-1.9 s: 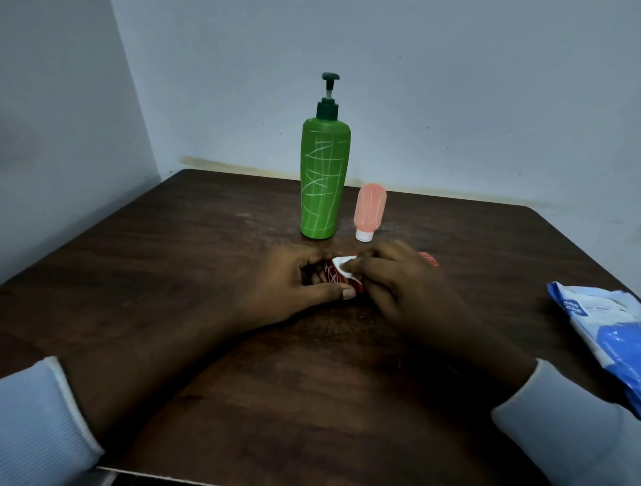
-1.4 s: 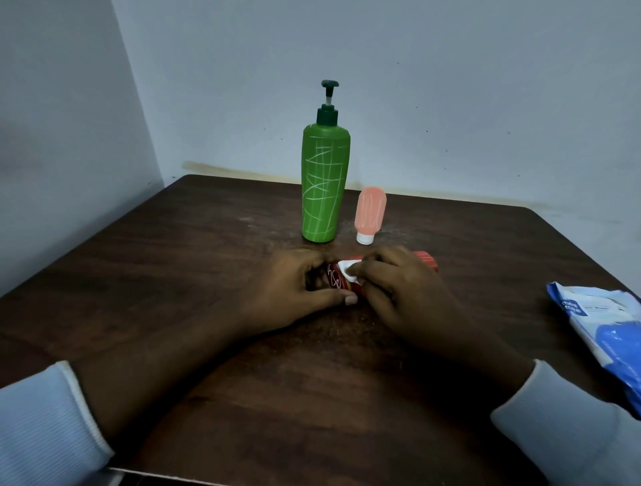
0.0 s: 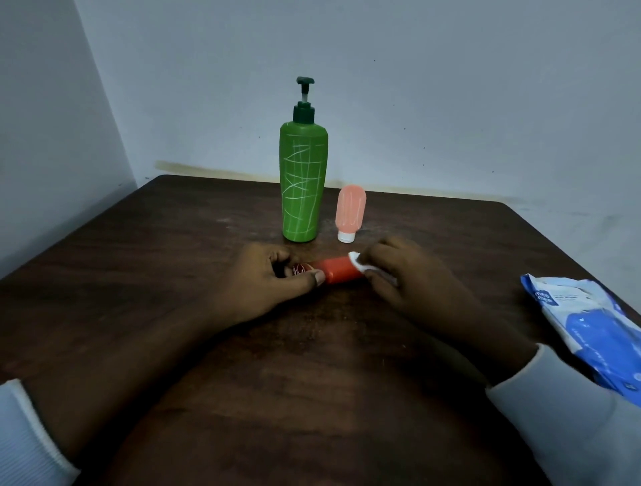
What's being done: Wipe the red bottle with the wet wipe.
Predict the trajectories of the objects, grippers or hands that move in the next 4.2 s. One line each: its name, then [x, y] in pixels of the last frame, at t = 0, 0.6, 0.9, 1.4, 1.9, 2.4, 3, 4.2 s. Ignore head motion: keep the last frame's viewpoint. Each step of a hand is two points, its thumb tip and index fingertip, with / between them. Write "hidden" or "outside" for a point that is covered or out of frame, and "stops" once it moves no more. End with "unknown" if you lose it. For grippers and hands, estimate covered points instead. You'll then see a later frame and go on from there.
red bottle: [339, 270] [344, 275] [345, 276] [346, 276] [346, 277] [354, 273] [344, 269] [371, 243]
white wet wipe: [361, 265] [384, 258] [356, 263] [348, 253] [345, 255] [397, 251] [361, 266] [407, 210]
left hand: [320, 275]/[305, 282] [321, 299]/[304, 274] [318, 305]/[311, 267] [318, 305]/[312, 265] [322, 304]/[318, 263] [323, 294]/[306, 278] [320, 279]/[301, 281] [398, 183]/[354, 132]
right hand: [366, 272]/[356, 259] [399, 264]/[386, 256] [378, 273]/[362, 266] [364, 259]/[352, 250] [360, 263]/[348, 251] [414, 256]/[403, 252] [361, 274]/[353, 262] [395, 220]/[404, 194]

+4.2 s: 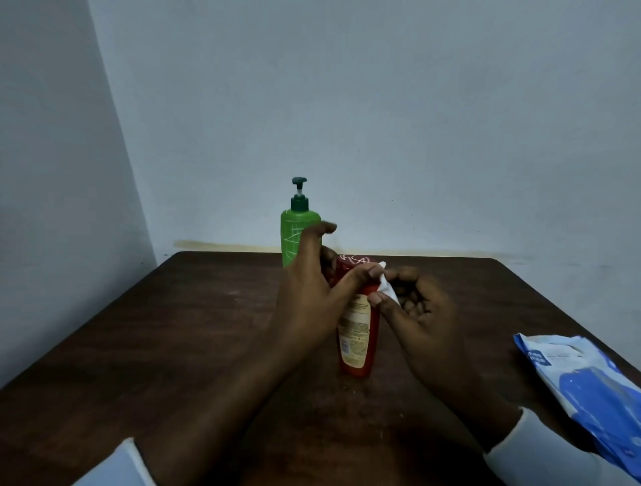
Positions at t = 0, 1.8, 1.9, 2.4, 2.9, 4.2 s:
red bottle: [358, 319] [316, 314] [317, 314] [317, 315] [314, 311] [328, 294]
white wet wipe: [387, 288] [335, 316] [335, 317] [329, 330] [345, 311] [356, 267]
left hand: [374, 266]/[336, 226] [310, 295]/[327, 306] [310, 294]/[326, 305] [311, 294]/[327, 309] [306, 284]/[320, 297] [352, 304]/[344, 272]
right hand: [377, 296]/[382, 274] [336, 331]/[334, 325] [337, 332]/[333, 330] [334, 346]/[333, 326] [360, 320]/[356, 300] [377, 287]/[364, 265]

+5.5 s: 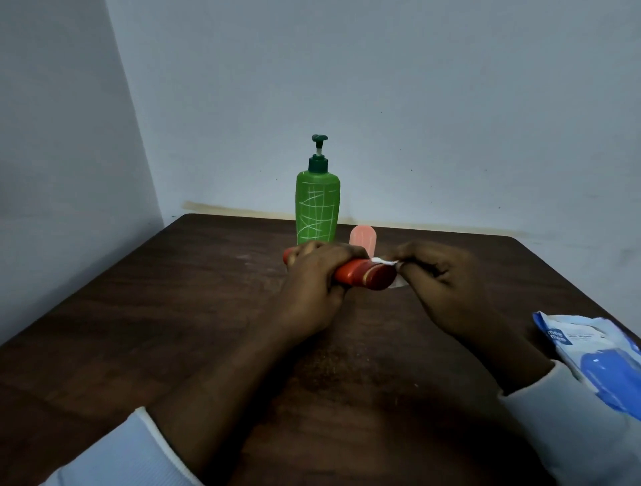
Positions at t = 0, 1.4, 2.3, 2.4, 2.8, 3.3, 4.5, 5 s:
red bottle: [348, 271] [341, 260] [354, 281] [351, 279] [343, 256] [358, 312] [316, 269] [342, 294]
white wet wipe: [395, 273] [370, 241] [363, 294] [362, 287] [390, 248] [366, 235] [301, 328] [333, 317]
left hand: [346, 279]/[365, 247] [363, 271]/[361, 238] [365, 282]/[378, 267] [367, 283]/[377, 266] [361, 267]/[355, 227] [377, 248]/[391, 277] [271, 208]/[349, 238] [303, 222]/[375, 262]
right hand: [402, 262]/[383, 256] [391, 266]/[374, 244] [384, 281]/[364, 285] [380, 276]/[362, 277] [391, 251]/[389, 231] [392, 258]/[375, 232] [326, 355]/[303, 337] [377, 283]/[360, 259]

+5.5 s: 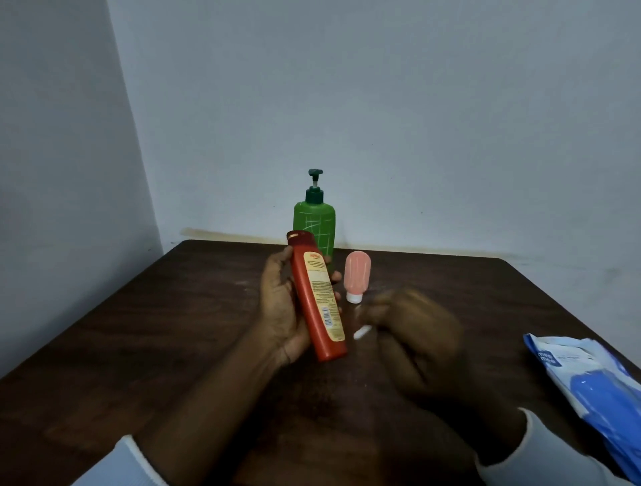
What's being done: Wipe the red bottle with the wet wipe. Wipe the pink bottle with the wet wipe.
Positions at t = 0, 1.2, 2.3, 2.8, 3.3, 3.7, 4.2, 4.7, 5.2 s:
red bottle: [317, 295] [327, 306] [336, 299] [356, 294] [400, 275] [403, 261] stops
white wet wipe: [363, 332] [351, 340] [404, 326] [423, 351] [446, 365] [444, 363] [449, 354] [427, 306] [419, 305]
left hand: [293, 247]/[334, 263] [302, 251]/[348, 276] [330, 256]/[341, 257] [372, 340]/[350, 301] [410, 315]/[391, 292] [417, 301]/[393, 279] [406, 287]/[388, 281] [361, 306]/[346, 299] [358, 295]/[353, 291]
right hand: [373, 323]/[360, 318] [352, 323]/[339, 322] [402, 311]/[395, 323] [406, 325]/[411, 343] [413, 336]/[425, 355] [411, 332]/[420, 345] [421, 319]/[427, 337] [428, 288]/[426, 286] [416, 302]/[418, 288]

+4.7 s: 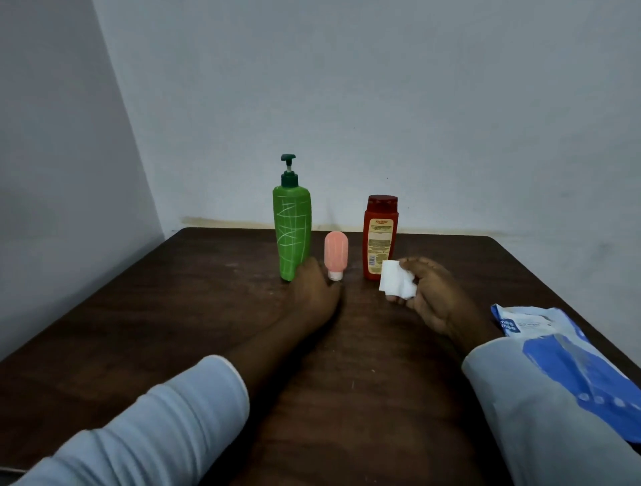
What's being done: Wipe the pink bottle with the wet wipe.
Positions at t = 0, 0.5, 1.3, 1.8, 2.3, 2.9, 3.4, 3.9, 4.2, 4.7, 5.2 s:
white wet wipe: [397, 280] [391, 279] [371, 294] [332, 330] [328, 325] [336, 317] [324, 309] [322, 315] [324, 312] [352, 327] [351, 326]
small pink bottle with white cap: [335, 255] [337, 254] [328, 325] [321, 323] [319, 324] [322, 327] [324, 331] stops
left hand: [339, 282]/[324, 276] [337, 272]/[332, 269] [304, 325]/[307, 276] [303, 325]/[313, 303] [301, 327]/[313, 305] [298, 333]/[307, 312] [297, 338]/[307, 315] [297, 339]/[308, 316] [298, 340]/[309, 317] [300, 334]/[310, 312] [305, 329]/[311, 312]
right hand: [398, 263]/[397, 261] [386, 276]/[391, 263] [375, 286]/[373, 277] [332, 345]/[325, 329] [342, 348]/[327, 331] [344, 340]/[333, 324] [339, 321]/[325, 308] [334, 330]/[321, 319] [333, 322]/[320, 313] [356, 333]/[347, 327] [359, 337]/[349, 333]

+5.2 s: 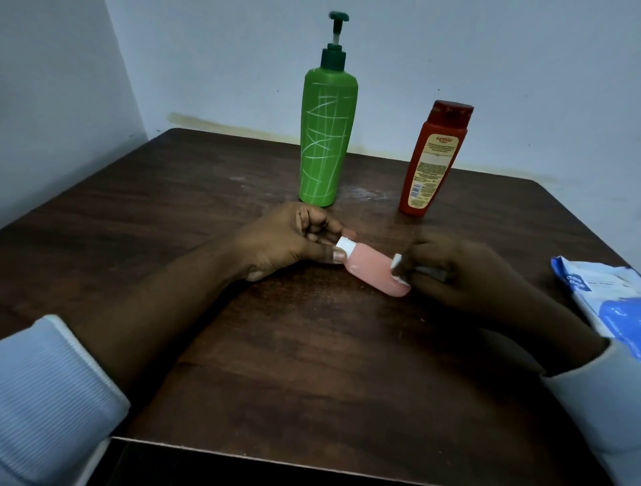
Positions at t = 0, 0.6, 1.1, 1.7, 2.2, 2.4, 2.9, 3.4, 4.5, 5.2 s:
white wet wipe: [399, 266] [354, 245] [349, 267] [348, 264] [404, 249] [375, 267] [407, 239] [391, 261] [356, 249] [357, 263]
small pink bottle with white cap: [374, 268] [364, 272] [348, 250] [359, 271] [371, 263] [361, 260] [370, 258] [366, 256] [363, 264] [355, 253]
left hand: [339, 264]/[354, 244] [342, 256]/[355, 242] [339, 254]/[352, 242] [341, 255]/[353, 242] [342, 240]/[352, 235] [341, 243]/[350, 236] [345, 226]/[347, 241] [337, 242]/[348, 230] [340, 247]/[351, 235] [337, 254]/[350, 235]
right hand: [408, 279]/[395, 273] [368, 263]/[353, 255] [357, 271]/[348, 265] [362, 266]/[348, 257] [415, 248]/[404, 244] [389, 271]/[371, 264] [421, 240]/[410, 233] [401, 267]/[387, 258] [371, 265]/[360, 256] [370, 279]/[362, 269]

